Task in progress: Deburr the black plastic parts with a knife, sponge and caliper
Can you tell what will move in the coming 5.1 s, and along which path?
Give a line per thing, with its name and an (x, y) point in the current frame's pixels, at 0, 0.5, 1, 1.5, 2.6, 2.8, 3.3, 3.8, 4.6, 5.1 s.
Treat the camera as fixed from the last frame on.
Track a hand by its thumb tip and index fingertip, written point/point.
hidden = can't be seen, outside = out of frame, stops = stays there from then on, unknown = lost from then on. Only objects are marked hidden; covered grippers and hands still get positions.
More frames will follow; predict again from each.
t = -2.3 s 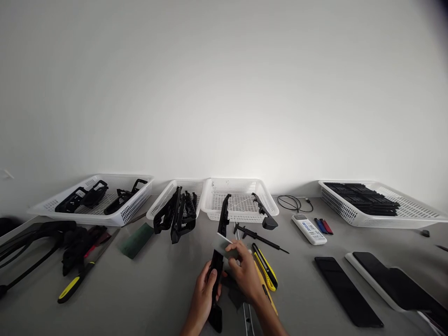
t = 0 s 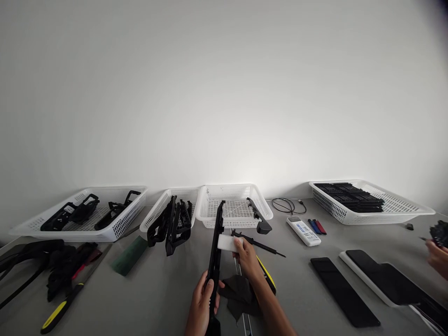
long black plastic trim part: (215, 261) (219, 261) (220, 262) (221, 264) (216, 260) (218, 259) (218, 259) (217, 258) (218, 256) (222, 252)
white and grey sanding sponge: (229, 244) (229, 243) (233, 244) (237, 246) (242, 244) (228, 238) (222, 240) (235, 244) (230, 233) (233, 231)
left hand: (212, 276)/(216, 273) (214, 278)/(217, 270) (216, 280)/(220, 271) (216, 280)/(220, 271) (212, 279)/(218, 272) (214, 279)/(218, 271) (213, 279)/(216, 270) (211, 277)/(217, 272) (214, 277)/(217, 271) (220, 228)/(227, 248)
right hand: (235, 238)/(235, 249) (235, 236)/(236, 249) (240, 239)/(240, 252) (243, 241)/(243, 254) (249, 241)/(246, 252) (236, 246)/(232, 236) (229, 252)/(222, 241) (241, 254)/(233, 244) (234, 223)/(234, 230) (238, 222)/(237, 227)

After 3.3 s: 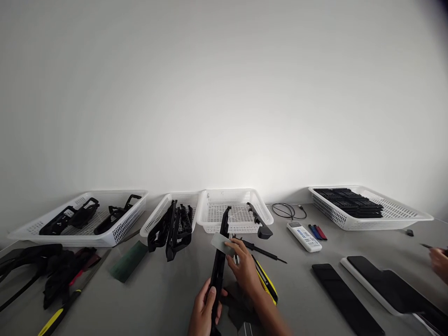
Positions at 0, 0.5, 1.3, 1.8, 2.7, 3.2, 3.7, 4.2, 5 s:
long black plastic trim part: (219, 264) (219, 263) (220, 262) (224, 257) (228, 254) (228, 255) (227, 257) stops
white and grey sanding sponge: (223, 245) (236, 249) (232, 237) (234, 235) (242, 238) (240, 241) (241, 240) (242, 237) (238, 234)
left hand: (215, 285)/(217, 276) (213, 282)/(218, 278) (216, 283)/(219, 277) (221, 232)/(228, 253) (226, 241)/(230, 258) (228, 241)/(229, 258) (227, 242)/(229, 259) (224, 244)/(228, 260) unknown
right hand: (230, 257)/(223, 245) (242, 259)/(235, 249) (236, 228)/(236, 234) (239, 226)/(239, 232) (243, 231)/(244, 234) (243, 232)/(242, 235) (242, 233)/(242, 237) (245, 231)/(246, 235) (241, 233)/(241, 230)

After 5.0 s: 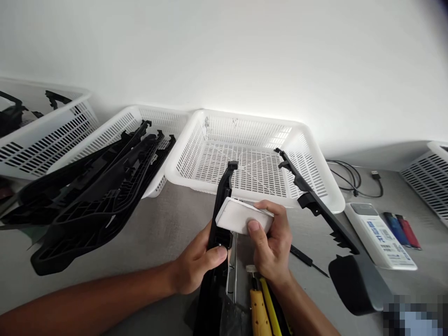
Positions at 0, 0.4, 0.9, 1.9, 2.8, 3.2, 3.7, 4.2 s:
long black plastic trim part: (207, 281) (210, 284) (211, 293) (210, 298) (203, 299) (196, 300) (189, 296) (189, 298)
white and grey sanding sponge: (244, 218) (249, 222) (237, 225) (249, 229) (228, 225) (228, 220) (222, 228) (248, 225)
right hand: (251, 219)/(253, 210) (254, 218)/(252, 211) (249, 219)/(248, 211) (262, 223)/(260, 216) (245, 223)/(234, 231) (243, 223)/(235, 229) (232, 242)/(224, 249) (259, 238)/(255, 234)

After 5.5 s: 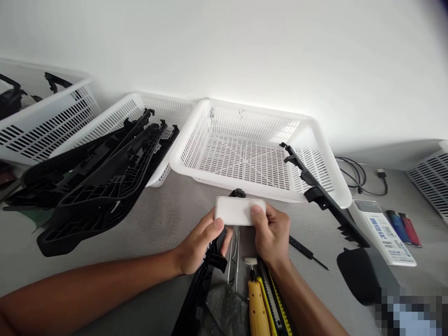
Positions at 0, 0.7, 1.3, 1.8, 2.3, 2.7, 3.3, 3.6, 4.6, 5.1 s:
long black plastic trim part: (196, 291) (199, 286) (192, 286) (200, 288) (200, 288) (198, 289) (197, 289) (196, 290) (203, 257) (193, 259)
white and grey sanding sponge: (240, 211) (229, 200) (235, 210) (228, 228) (233, 208) (236, 234) (235, 239) (236, 236) (232, 228) (228, 225)
left hand: (226, 217)/(241, 239) (206, 204)/(223, 249) (210, 203)/(225, 247) (207, 203)/(234, 202) (205, 201)/(241, 211) (203, 198)/(237, 199) (203, 199)/(237, 202) (209, 202)/(234, 201) (210, 210)/(227, 208) (192, 226)/(217, 230)
right hand: (254, 204)/(260, 227) (246, 214)/(234, 196) (252, 212)/(244, 205) (244, 221)/(237, 217) (245, 213)/(240, 227) (243, 230)/(253, 241) (242, 237)/(250, 245) (243, 233)/(249, 242) (240, 216)/(240, 229) (240, 211)/(242, 227)

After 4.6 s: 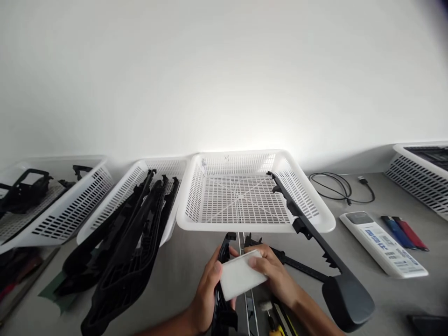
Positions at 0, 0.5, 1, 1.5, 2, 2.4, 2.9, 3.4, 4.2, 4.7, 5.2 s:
long black plastic trim part: (223, 313) (214, 317) outside (185, 288) (212, 173) (227, 163) (229, 164) (221, 181) (217, 162) (220, 153) (245, 138)
white and grey sanding sponge: (243, 274) (239, 271) (242, 269) (251, 268) (280, 154) (251, 141) (251, 143) (237, 153) (255, 146) (232, 164) (274, 128)
left hand: (219, 260)/(236, 251) (206, 280)/(232, 277) outside (167, 265)/(222, 273) (203, 141)/(235, 149) (217, 145)/(238, 172) (219, 143)/(248, 177) (206, 149)/(243, 159) (203, 140)/(230, 154) (207, 140)/(224, 140) (243, 144)/(252, 160)
right hand: (247, 261)/(252, 273) (246, 255)/(253, 270) (247, 258)/(253, 268) (266, 267)/(262, 289) (299, 147)/(285, 169) (266, 125)/(265, 141) (260, 125)/(264, 142) (249, 133)/(253, 142) (262, 129)/(268, 138) (233, 159)/(236, 158) (275, 119)/(281, 133)

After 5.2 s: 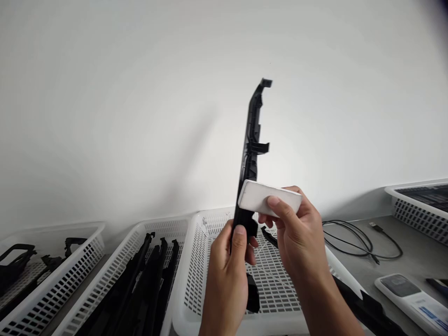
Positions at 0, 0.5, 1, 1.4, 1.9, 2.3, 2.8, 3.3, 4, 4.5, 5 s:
long black plastic trim part: (245, 210) (230, 199) (242, 184) (246, 208) (246, 202) (237, 219) (252, 217) (220, 232) (215, 192) (216, 179) hidden
white and grey sanding sponge: (270, 200) (276, 198) (261, 202) (279, 195) (277, 197) (263, 203) (286, 194) (233, 213) (257, 221) (264, 219) (265, 211)
left hand: (243, 220)/(255, 230) (239, 215)/(247, 241) (246, 223)/(252, 222) (256, 226)/(254, 213) (254, 223)/(250, 214) (246, 222)/(238, 204) (253, 231)/(245, 208) (230, 235)/(216, 201) (213, 221)/(206, 201) (216, 222)/(204, 198) unknown
right hand: (269, 194)/(277, 203) (272, 192)/(278, 206) (264, 195)/(269, 208) (274, 213)/(277, 198) (285, 192)/(289, 181) (268, 197)/(266, 192) (295, 188)/(295, 192) (228, 227)/(222, 198) (247, 225)/(257, 214) (255, 218)/(261, 211) (256, 210)/(262, 206)

